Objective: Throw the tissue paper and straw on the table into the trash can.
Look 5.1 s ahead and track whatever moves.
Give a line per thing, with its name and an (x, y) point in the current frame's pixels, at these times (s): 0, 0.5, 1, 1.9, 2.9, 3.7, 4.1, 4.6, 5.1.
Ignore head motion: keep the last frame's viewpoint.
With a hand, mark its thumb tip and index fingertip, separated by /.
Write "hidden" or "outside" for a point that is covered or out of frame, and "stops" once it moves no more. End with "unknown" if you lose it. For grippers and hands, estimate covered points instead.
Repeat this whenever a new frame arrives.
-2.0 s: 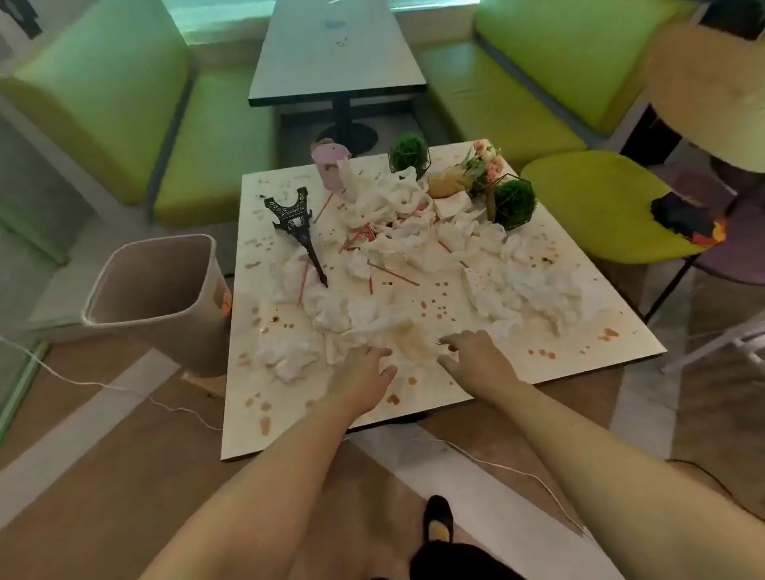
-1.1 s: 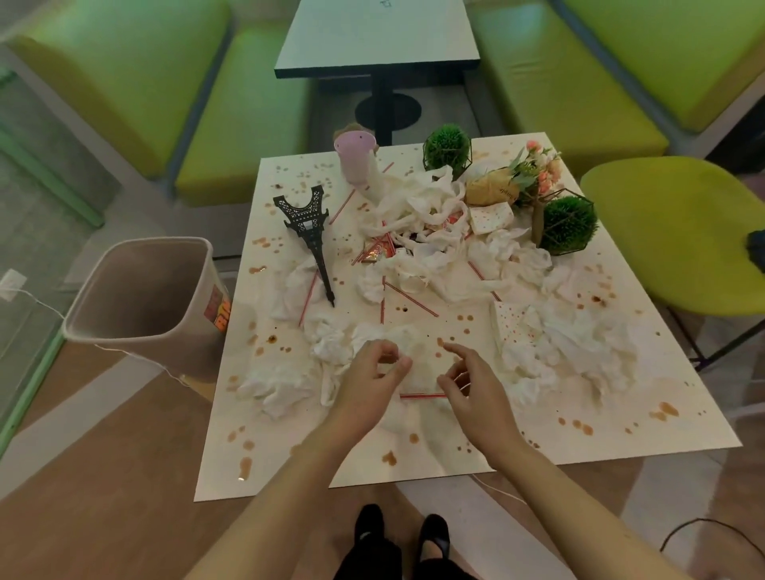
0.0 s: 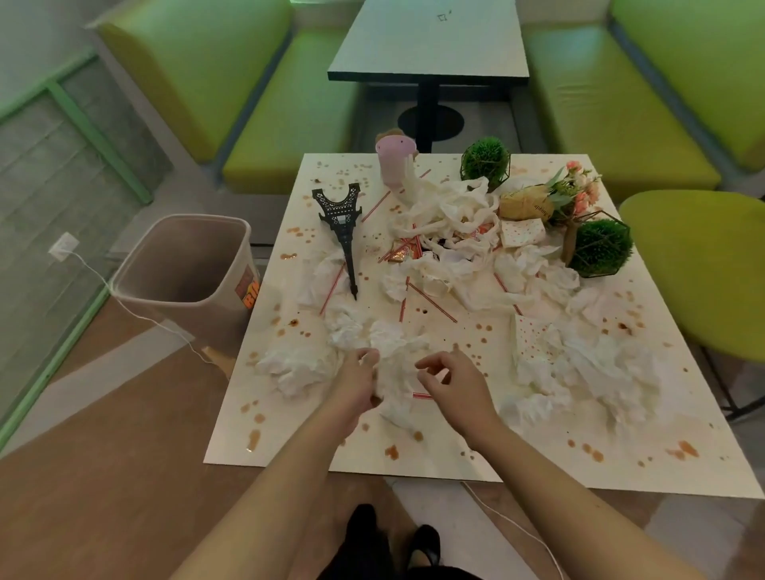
stained white tissue: (397, 389) (387, 382) (424, 333) (296, 269) hidden hidden hidden hidden hidden
crumpled white tissue: (294, 367) (294, 367) (294, 367) (294, 367) (294, 367) (296, 379) (279, 324) (172, 255) (177, 256)
left hand: (374, 349)/(379, 350) (359, 369)/(365, 358) (414, 349)/(408, 350) (200, 263)/(219, 285) (187, 261)/(193, 259) (288, 368)/(291, 353) (272, 314)/(268, 312) (161, 242)/(169, 237) (180, 259)/(176, 248)
right hand: (420, 368)/(416, 365) (404, 390)/(402, 387) (463, 321)/(444, 305) (290, 269)/(277, 281) (213, 255)/(214, 250) (300, 383)/(304, 367) (307, 319)/(291, 307) (212, 260)/(208, 239) (179, 250)/(186, 236)

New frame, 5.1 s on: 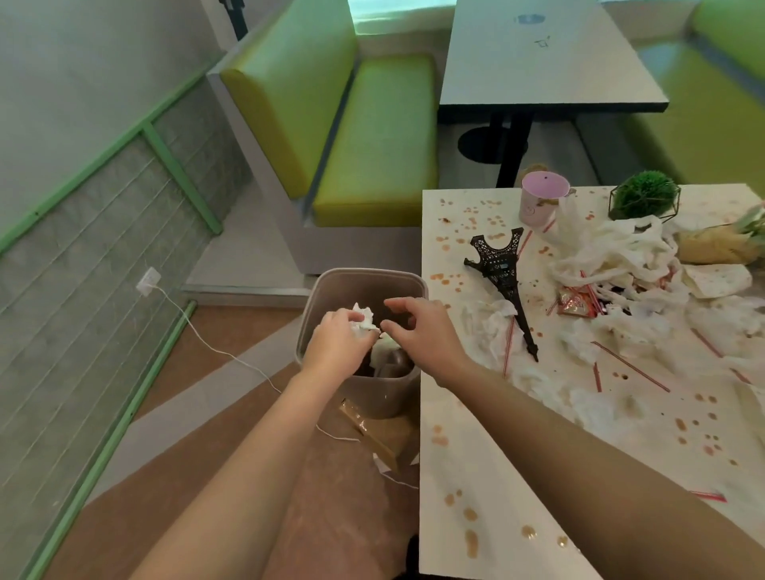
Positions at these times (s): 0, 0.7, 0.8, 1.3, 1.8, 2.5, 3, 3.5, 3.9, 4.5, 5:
thin white tissue: (490, 329) (490, 329) (490, 329) (499, 328) (509, 322) (518, 321) (518, 327) (498, 339) (444, 330) (364, 316) hidden
red straw: (508, 347) (508, 347) (508, 347) (512, 334) (537, 316) (537, 297) (565, 310) (567, 318) (515, 296) (382, 308) hidden
left hand: (373, 325)/(359, 310) (497, 320)/(493, 324) (500, 333)/(495, 333) (498, 338)/(483, 318) (490, 313)/(485, 314) (527, 305)/(499, 301) (518, 318)/(509, 312) (499, 306)/(499, 303) (460, 280)/(474, 287) (364, 301)/(346, 297) (454, 303)/(451, 304)
right hand: (384, 319)/(384, 300) (511, 351)/(502, 349) (514, 352)/(510, 353) (511, 354)/(517, 359) (528, 336)/(529, 340) (526, 325)/(521, 320) (529, 326)/(528, 332) (533, 350)/(544, 346) (514, 313)/(497, 313) (379, 320)/(388, 306) (486, 330)/(485, 339)

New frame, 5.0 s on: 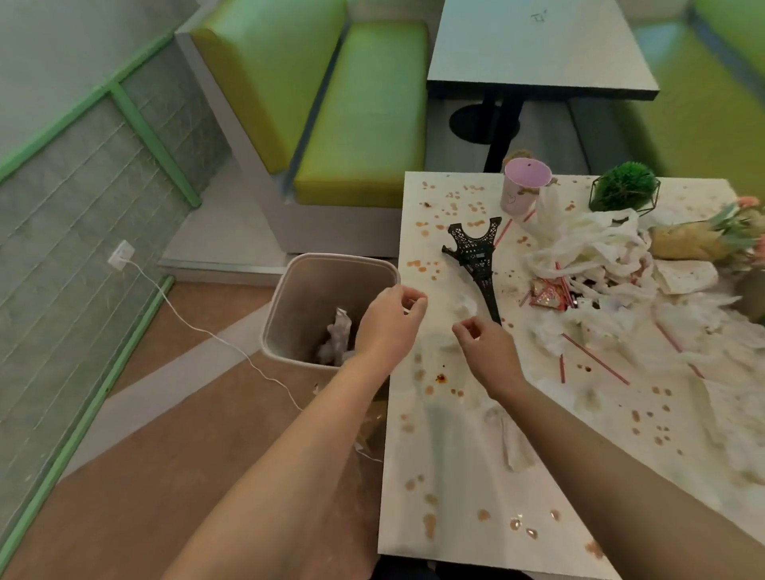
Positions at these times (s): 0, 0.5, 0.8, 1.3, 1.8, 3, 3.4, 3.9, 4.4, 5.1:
crumpled white tissue: hidden (493, 359) (505, 334) (508, 347) (478, 327) (325, 299) (331, 311) hidden hidden hidden
small white tissue scrap: (464, 307) (464, 307) (464, 307) (464, 307) (464, 307) (464, 307) (464, 307) (464, 307) (464, 319) (464, 338)
left hand: (423, 295)/(422, 296) (467, 354)/(468, 355) (508, 350)/(493, 321) (506, 319)/(498, 328) (469, 314)/(462, 320) (300, 298)/(317, 291) (322, 292)/(321, 299) (313, 298)/(315, 289) (432, 296)/(437, 293) (458, 312)/(442, 310)
right hand: (456, 322)/(455, 330) (508, 368)/(518, 362) (519, 350)/(508, 359) (528, 352)/(514, 340) (493, 339)/(490, 321) (342, 307)/(337, 287) (317, 309)/(324, 297) (352, 314)/(349, 312) (458, 317)/(451, 316) (460, 346)/(469, 331)

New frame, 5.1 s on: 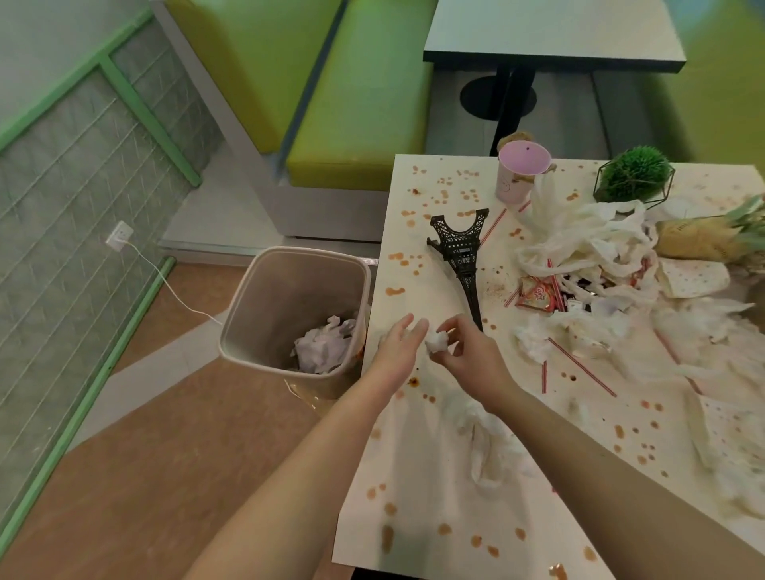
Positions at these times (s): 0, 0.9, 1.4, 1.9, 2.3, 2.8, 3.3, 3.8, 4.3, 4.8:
small white tissue scrap: (436, 342) (322, 295) hidden hidden hidden hidden hidden hidden hidden hidden
long crumpled white tissue: (488, 440) (488, 440) (488, 440) (488, 440) (519, 433) (544, 434) (548, 438) (557, 450) (536, 438) (495, 409)
left hand: (427, 316)/(415, 311) (328, 295)/(315, 292) (348, 312)/(347, 297) (475, 407)/(477, 395) (502, 427)/(490, 402) (525, 384)/(530, 400) (512, 455)/(498, 434) (542, 419)/(537, 414) (486, 375)/(498, 368) (460, 389)/(470, 388)
right hand: (430, 351)/(440, 336) (382, 324)/(384, 318) (438, 370)/(436, 367) (538, 429)/(522, 413) (545, 453)/(531, 426) (533, 413)/(540, 397) (596, 430)/(589, 420) (548, 467)/(549, 394) (535, 425)/(530, 427) (502, 403)/(510, 397)

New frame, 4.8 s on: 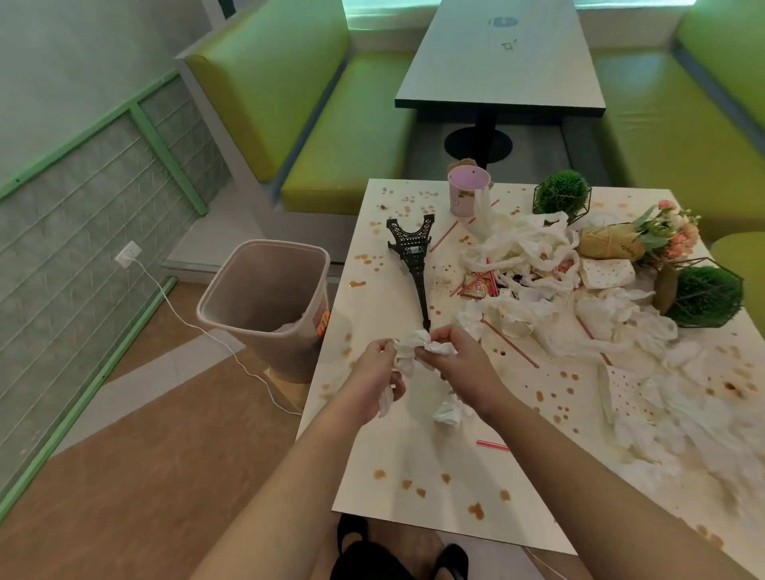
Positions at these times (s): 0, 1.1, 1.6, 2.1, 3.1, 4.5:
long crumpled white tissue: (412, 353) (246, 257) hidden hidden hidden hidden
small white tissue piece: (448, 413) (448, 413) (448, 413) (448, 413) (457, 338) (379, 265)
small crumpled white tissue: (469, 319) (469, 319) (469, 319) (469, 319) (469, 319) (409, 298)
left hand: (390, 344)/(401, 346) (249, 266)/(242, 260) (271, 276)/(276, 266) (400, 310)/(407, 313) (465, 331)/(468, 344) (387, 271)/(390, 269)
right hand: (417, 347)/(425, 344) (281, 270)/(275, 258) (310, 277)/(296, 278) (446, 354)/(432, 346) (463, 351)/(469, 351) (413, 292)/(405, 283)

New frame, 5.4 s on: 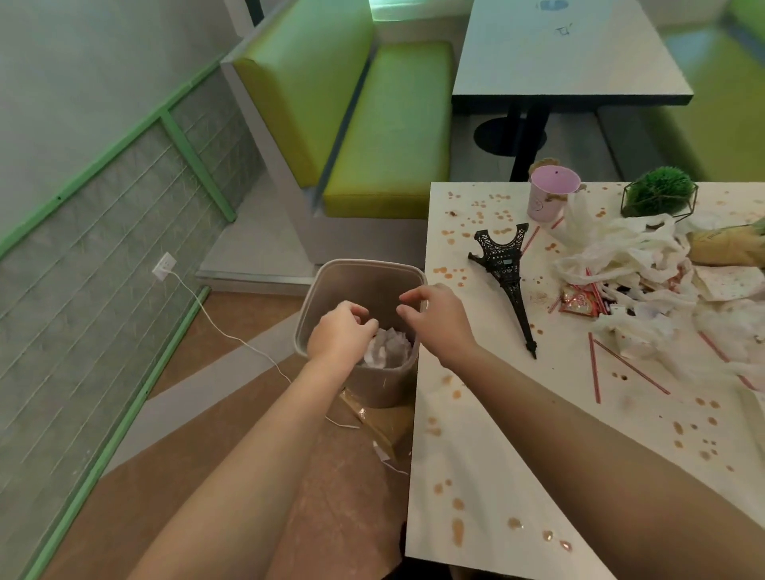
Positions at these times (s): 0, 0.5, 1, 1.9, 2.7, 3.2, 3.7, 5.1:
red straw: (594, 367) (594, 367) (594, 367) (597, 366) (557, 353) (473, 307) (361, 300) hidden
red straw: (631, 367) (631, 367) (631, 367) (627, 363) (612, 352) (515, 299) (392, 291) hidden
left hand: (374, 314)/(364, 310) (508, 301)/(503, 305) (602, 365)/(587, 367) (602, 388)/(594, 398) (580, 379)/(553, 341) (484, 325)/(476, 304) (371, 317)/(356, 292) (669, 501)/(654, 479)
right hand: (403, 301)/(403, 294) (534, 315)/(530, 316) (656, 370)/(645, 371) (658, 388)/(656, 395) (629, 383)/(636, 380) (515, 333)/(519, 320) (392, 300)/(396, 290) (751, 529)/(747, 493)

